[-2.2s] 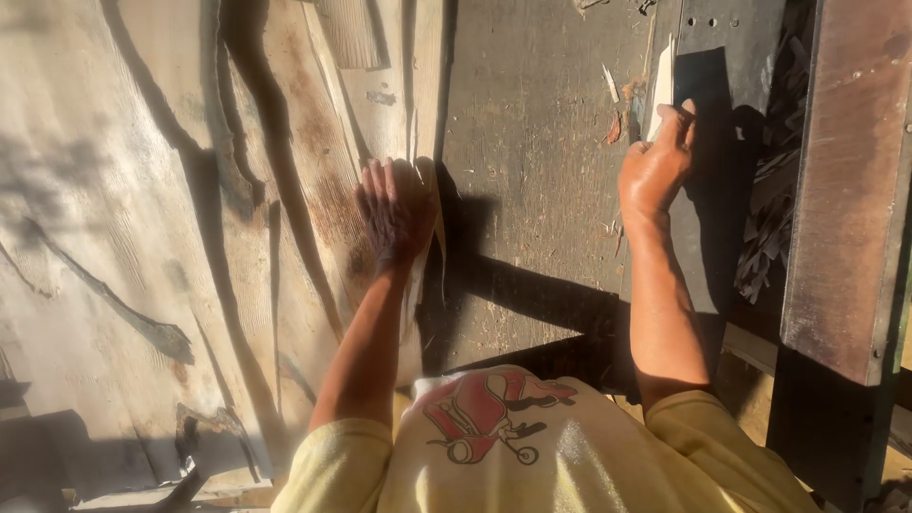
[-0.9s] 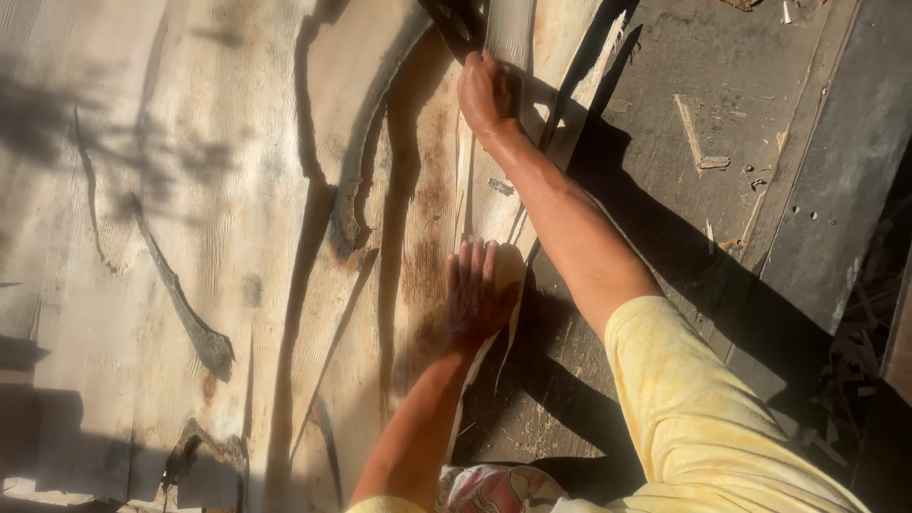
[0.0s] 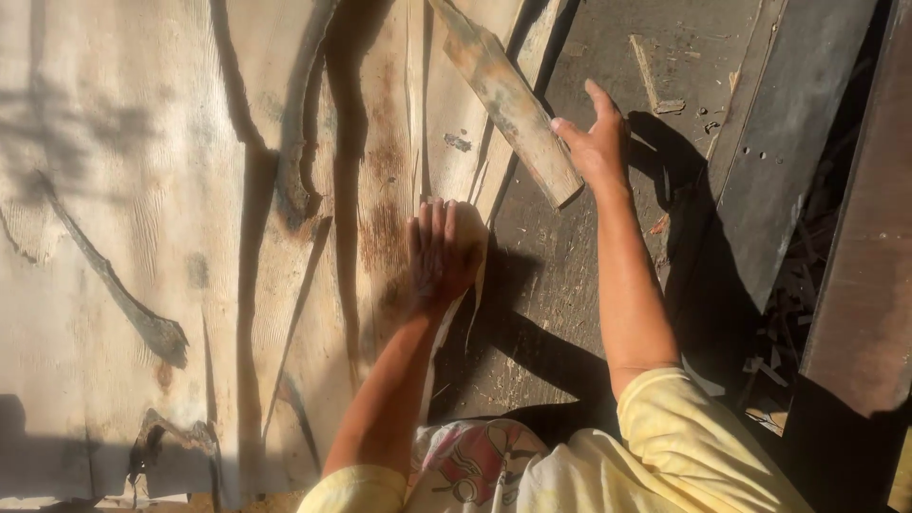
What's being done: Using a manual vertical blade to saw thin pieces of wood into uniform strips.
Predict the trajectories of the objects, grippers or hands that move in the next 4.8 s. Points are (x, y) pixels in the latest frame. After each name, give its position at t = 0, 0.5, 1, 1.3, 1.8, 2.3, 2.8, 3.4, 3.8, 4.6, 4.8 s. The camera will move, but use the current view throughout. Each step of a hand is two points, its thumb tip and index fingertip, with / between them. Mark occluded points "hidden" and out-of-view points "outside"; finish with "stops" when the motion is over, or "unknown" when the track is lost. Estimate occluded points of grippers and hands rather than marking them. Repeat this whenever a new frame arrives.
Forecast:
paddle-shaped veneer offcut: (502, 93) (504, 71) (663, 80) (663, 80) (663, 80) (663, 80) (632, 165) (641, 85) (630, 254) (756, 446) hidden
left hand: (481, 242)/(449, 205) (476, 232)/(445, 194) (468, 226)/(434, 191) (468, 229)/(438, 189) (465, 240)/(433, 200) (467, 261)/(439, 230) (460, 272)/(445, 239) (461, 386)/(459, 357) (537, 389)/(526, 351) (584, 490)/(553, 438) (450, 494)/(412, 463)
right hand: (558, 117)/(602, 72) (529, 140)/(556, 116) (557, 84)/(608, 47) outside outside (550, 154)/(557, 139) (589, 195)/(661, 173) (602, 145)/(656, 114) (615, 319)/(622, 293) outside/(739, 482) outside

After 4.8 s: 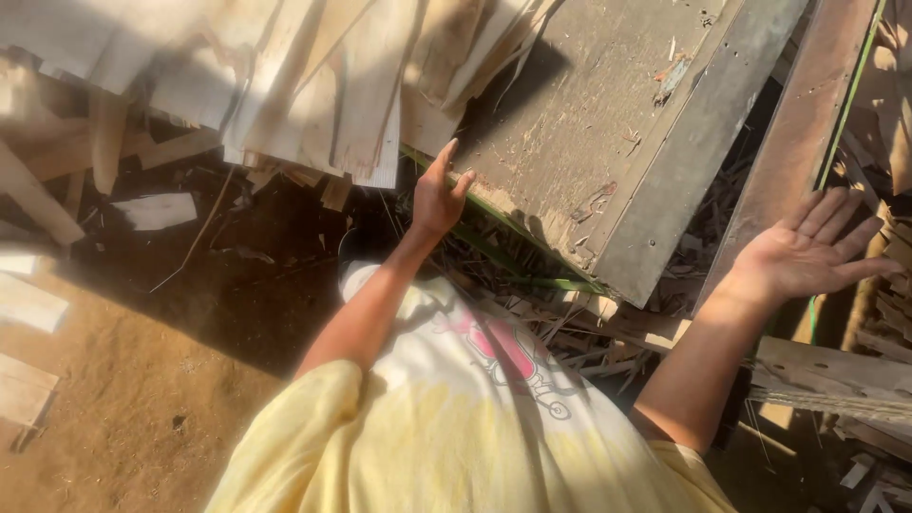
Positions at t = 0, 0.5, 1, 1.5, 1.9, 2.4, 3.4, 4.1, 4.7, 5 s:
large notched veneer sheet: (235, 64) (235, 64) (235, 64) outside outside outside (440, 58) (432, 56) (453, 56) (481, 53)
left hand: (472, 178)/(451, 140) (256, 108)/(209, 87) (213, 80)/(159, 51) (49, 72)/outside (38, 60)/(47, 57) (107, 111)/(125, 101) (284, 149)/(291, 139) (261, 130)/(279, 124) (308, 174)/(319, 181) (353, 177)/(373, 231)
right hand: (867, 260)/(848, 203) (381, 150)/(383, 135) (253, 24)/outside (264, 4)/outside (627, 5)/(641, 1) (357, 67)/(364, 72) (468, 146)/(480, 151) (455, 158)/(481, 165) (478, 135)/(507, 118) (480, 61)/(502, 25)

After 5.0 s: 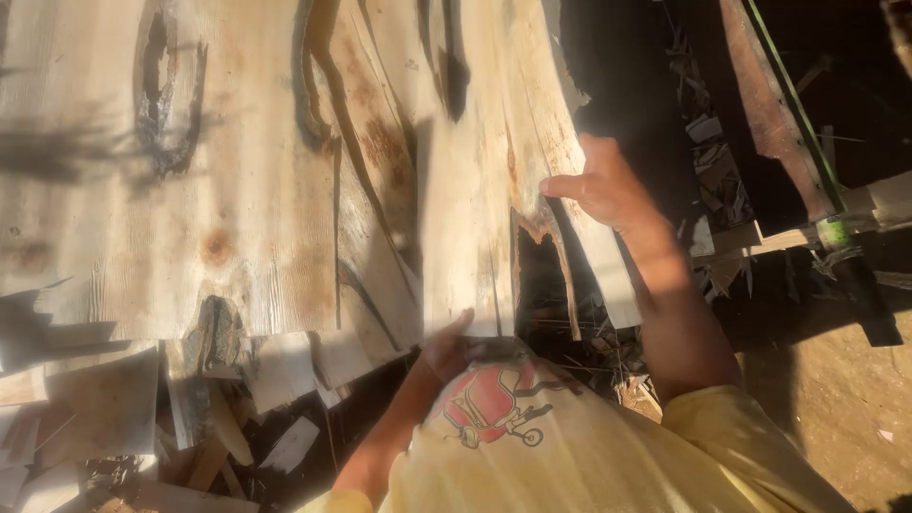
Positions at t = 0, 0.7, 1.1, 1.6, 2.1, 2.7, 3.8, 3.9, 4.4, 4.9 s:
large notched veneer sheet: (506, 150) (510, 172) (521, 167) (546, 164) (559, 171) (567, 168) (626, 199) (636, 213) (644, 196) (660, 206)
left hand: (468, 308)/(508, 338) (404, 262)/(424, 250) (421, 218)/(433, 228) (468, 207)/(472, 210) (485, 235)/(476, 233) (503, 242)/(500, 229) (542, 274)/(535, 255) (558, 285)/(552, 264) (570, 290)/(559, 273) (581, 293)/(574, 275)
right hand: (543, 183)/(536, 141) (559, 284)/(594, 259) (574, 306)/(580, 308) (603, 294)/(634, 275) (513, 220)/(520, 190) (611, 262)/(650, 239) (675, 327)/(674, 322) (677, 330)/(675, 325) (675, 330)/(676, 325) (709, 342)/(705, 340)

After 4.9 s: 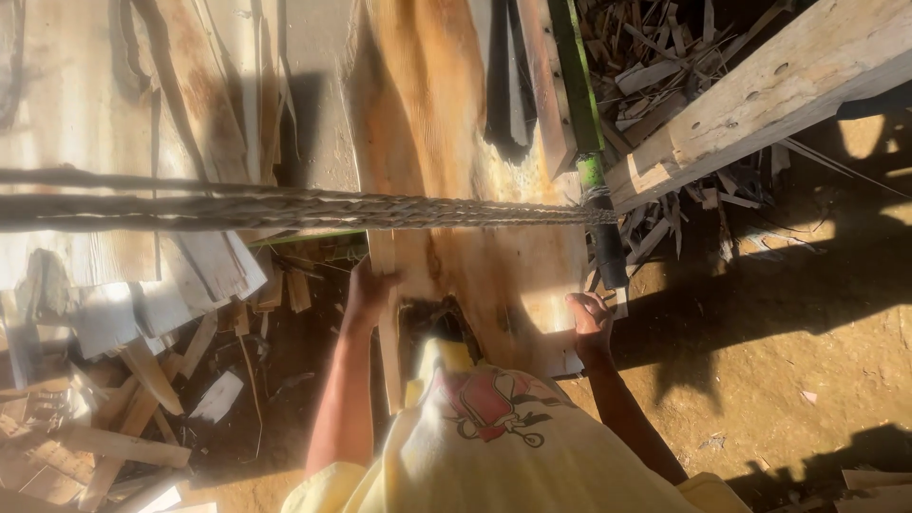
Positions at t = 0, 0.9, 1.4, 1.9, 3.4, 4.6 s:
large notched veneer sheet: (456, 171) (464, 133) (465, 142) (472, 145) (472, 144) (427, 167)
cutter blade with green bar and black handle: (561, 93) (559, 91) (553, 85) (548, 95) (527, 135) (614, 125)
left hand: (405, 273)/(400, 256) (428, 251)/(425, 232) (434, 235)/(434, 227) (431, 226)/(434, 210) (434, 199)/(436, 183) (495, 232)/(456, 190)
right hand: (570, 299)/(571, 297) (591, 253)/(598, 233) (584, 254)/(590, 224) (585, 253)/(590, 223) (541, 272)/(557, 254) (498, 255)/(501, 262)

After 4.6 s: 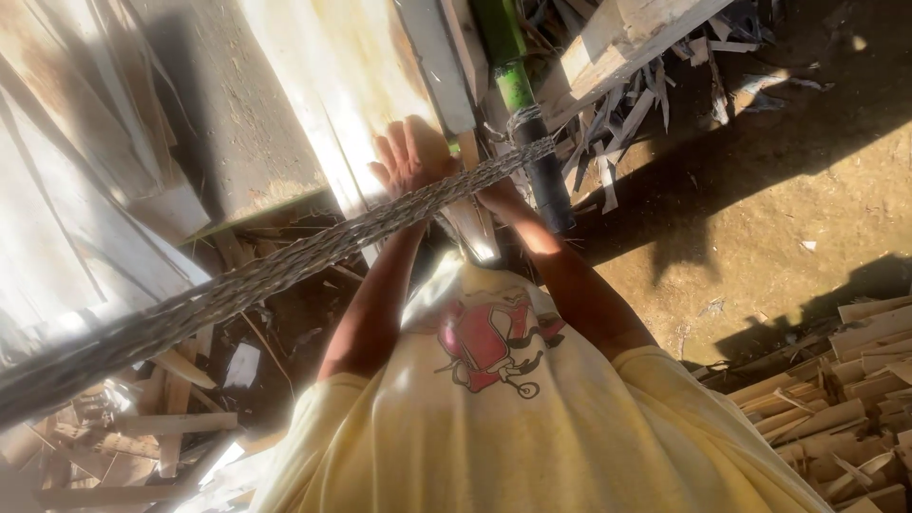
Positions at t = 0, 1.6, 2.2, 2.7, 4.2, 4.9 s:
large notched veneer sheet: (356, 93) (353, 25) (393, 49) (367, 40) (401, 2) (439, 30)
left hand: (452, 154)/(395, 115) (409, 119)/(336, 74) (426, 166)/(397, 142) (460, 98)/(414, 69) (361, 69)/(354, 56) outside

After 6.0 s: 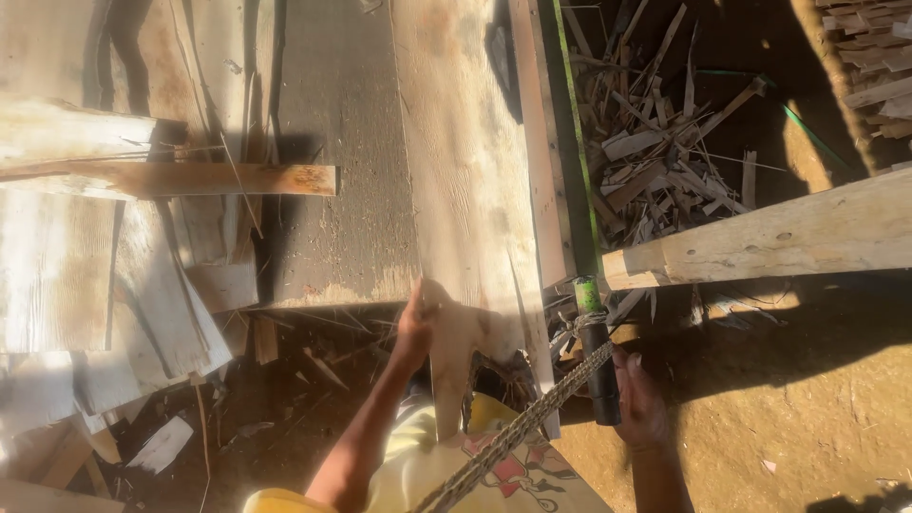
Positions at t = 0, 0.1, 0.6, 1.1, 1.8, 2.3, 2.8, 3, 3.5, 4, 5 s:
large notched veneer sheet: (470, 185) (471, 191) (457, 227) (481, 190) (492, 185) (489, 198) (490, 213) (496, 219) (483, 235) (488, 233) (490, 241)
cutter blade with green bar and black handle: (560, 157) (555, 155) (568, 169) (548, 158) (548, 163) (551, 183) (550, 199) (556, 200) (540, 204) (541, 209) (545, 224)
left hand: (431, 315)/(418, 282) (433, 303)/(427, 268) (418, 356)/(405, 323) (460, 302)/(451, 269) (482, 273)/(464, 249) (484, 263)/(465, 241) (484, 256)/(464, 232) (485, 257)/(466, 234) (479, 258)/(461, 234) (482, 262)/(461, 233) (476, 250)/(464, 231)
right hand: (625, 356)/(603, 341) (589, 374)/(582, 337) (610, 397)/(607, 359) (577, 392)/(578, 350) (569, 398)/(573, 351) (569, 397)/(572, 355) (567, 404)/(570, 356) (569, 404)/(568, 360) (544, 387)/(551, 357) (531, 380)/(541, 354) (546, 371)/(557, 343)

